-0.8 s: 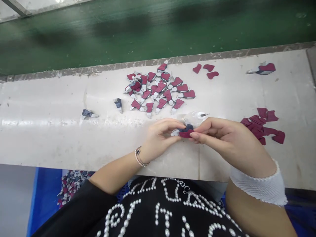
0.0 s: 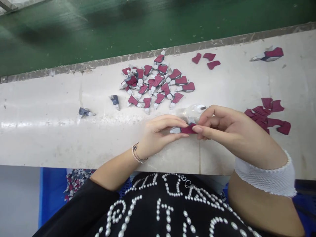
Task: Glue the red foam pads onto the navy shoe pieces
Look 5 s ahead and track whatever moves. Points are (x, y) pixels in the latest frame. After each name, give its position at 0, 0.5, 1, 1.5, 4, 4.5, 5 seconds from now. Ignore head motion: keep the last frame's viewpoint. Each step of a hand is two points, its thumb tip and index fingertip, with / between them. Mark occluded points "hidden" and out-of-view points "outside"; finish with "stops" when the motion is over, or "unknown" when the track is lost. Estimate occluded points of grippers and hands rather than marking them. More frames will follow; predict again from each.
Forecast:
clear glue bottle: (193, 111) (193, 111) (193, 111) (193, 111) (220, 117) (293, 117) (248, 119)
navy shoe piece: (185, 128) (186, 131) (187, 130) (189, 140) hidden (135, 99) (135, 99)
navy shoe piece: (85, 113) (85, 113) (85, 113) (85, 113) (111, 108) (176, 121) (175, 120)
left hand: (190, 138)/(191, 128) (192, 144)/(193, 132) (189, 142)/(187, 131) (192, 148)/(183, 146) (117, 103)/(126, 98) (175, 120)/(182, 114) (172, 113)/(181, 113)
right hand: (190, 127)/(198, 130) (193, 125)/(194, 135) (189, 133)/(186, 130) (195, 144)/(178, 138) (212, 119)/(211, 113) (279, 132)/(243, 117) (233, 140)/(225, 117)

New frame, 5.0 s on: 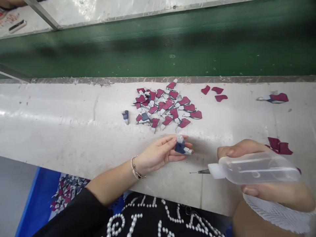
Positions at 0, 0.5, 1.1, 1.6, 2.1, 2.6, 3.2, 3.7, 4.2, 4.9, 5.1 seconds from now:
clear glue bottle: (254, 169) (269, 166) (263, 179) (254, 178) (249, 176) (249, 179) (254, 182) (252, 175) (249, 174) (243, 173) (244, 173)
navy shoe piece: (181, 147) (183, 147) (197, 162) (198, 163) (198, 164) (197, 164) (196, 161) (196, 164) (198, 165) (198, 167) (197, 164)
left hand: (178, 137)/(187, 139) (178, 139)/(190, 137) (192, 167)/(191, 155) (193, 168)/(194, 156) (194, 169)/(194, 157) (193, 169)/(193, 157) (189, 164)/(189, 153) (190, 166)/(193, 155) (190, 164)/(194, 154) (192, 167)/(197, 158) (190, 164)/(195, 155)
right hand: (239, 184)/(231, 157) (262, 178)/(236, 154) (234, 179)/(234, 164) (212, 173)/(223, 167) (209, 171)/(219, 163) (212, 176)/(220, 168) (221, 180)/(227, 172) (223, 171)/(231, 167) (225, 174)/(231, 166) (216, 172)/(225, 164) (221, 173)/(227, 163)

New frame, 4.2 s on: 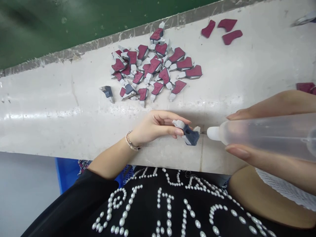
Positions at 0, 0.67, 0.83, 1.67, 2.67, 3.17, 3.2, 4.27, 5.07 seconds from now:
clear glue bottle: (268, 136) (259, 134) (261, 134) (303, 115) (201, 96) (198, 99) stops
navy shoe piece: (190, 134) (191, 136) (190, 133) (184, 124) (186, 129) (185, 130) (185, 129) (184, 123) (183, 123)
red foam pad: hidden hidden hidden hidden hidden (300, 88) (299, 88) (204, 133) (187, 125)
left hand: (184, 134)/(189, 122) (187, 137)/(193, 126) (185, 134)/(190, 123) (180, 133)/(181, 119) (191, 139)/(183, 126) (189, 140)/(182, 127) (189, 139)/(182, 127) (188, 133)/(184, 122) (188, 135)/(187, 122)
right hand: (226, 139)/(236, 128) (214, 139)/(228, 127) (221, 139)/(231, 125) (270, 134)/(260, 95) (193, 104)/(190, 94) (293, 84)/(308, 87) (292, 85)/(306, 87) (197, 138)/(206, 125) (187, 126)/(195, 126)

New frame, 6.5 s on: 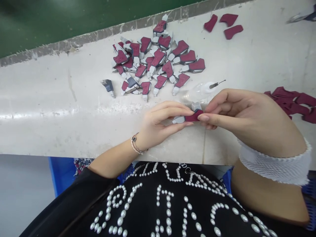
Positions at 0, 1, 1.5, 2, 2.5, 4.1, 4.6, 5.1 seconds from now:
navy shoe piece: (190, 115) (192, 119) (190, 117) (192, 124) (183, 126) (174, 57) stops
red foam pad: (193, 117) (196, 123) hidden hidden hidden (173, 57) (176, 54) (176, 54)
left hand: (193, 127)/(195, 115) (194, 131)/(197, 119) (193, 127)/(190, 119) (196, 136)/(191, 128) (196, 130)/(182, 131) unknown
right hand: (194, 118)/(205, 116) (195, 114)/(195, 124) (200, 121)/(177, 107) (207, 129)/(177, 116) (193, 126)/(180, 118) (179, 59)/(180, 57) (243, 47)/(234, 45) (201, 109)/(205, 87)

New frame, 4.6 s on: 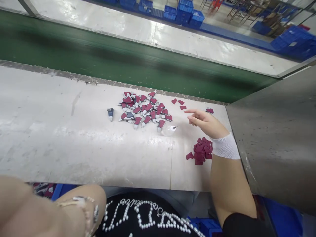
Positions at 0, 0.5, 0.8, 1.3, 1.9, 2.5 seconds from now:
clear glue bottle: (168, 130) (168, 130) (171, 131) (202, 132) (196, 142) (188, 144)
navy shoe piece: (111, 113) (110, 113) (110, 113) (160, 145) (162, 149) (163, 151)
right hand: (185, 115)/(183, 113) (169, 141)/(172, 129) (164, 133)/(165, 131) (197, 135)/(197, 123) (192, 149)/(188, 141) (179, 148)/(183, 145)

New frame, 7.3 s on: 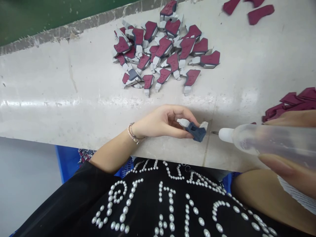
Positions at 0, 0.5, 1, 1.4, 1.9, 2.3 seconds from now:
clear glue bottle: hidden hidden (238, 95) (231, 97) stops
navy shoe piece: (196, 132) (196, 131) (190, 125) (190, 125) (194, 123) (199, 127)
red foam pad: hidden (250, 130) (250, 130) (252, 131) (262, 134) (240, 161)
left hand: (193, 138)/(199, 127) (193, 137)/(198, 127) (193, 136)/(190, 121) (193, 141)/(190, 120) (199, 136)/(192, 119) (203, 141)/(195, 124)

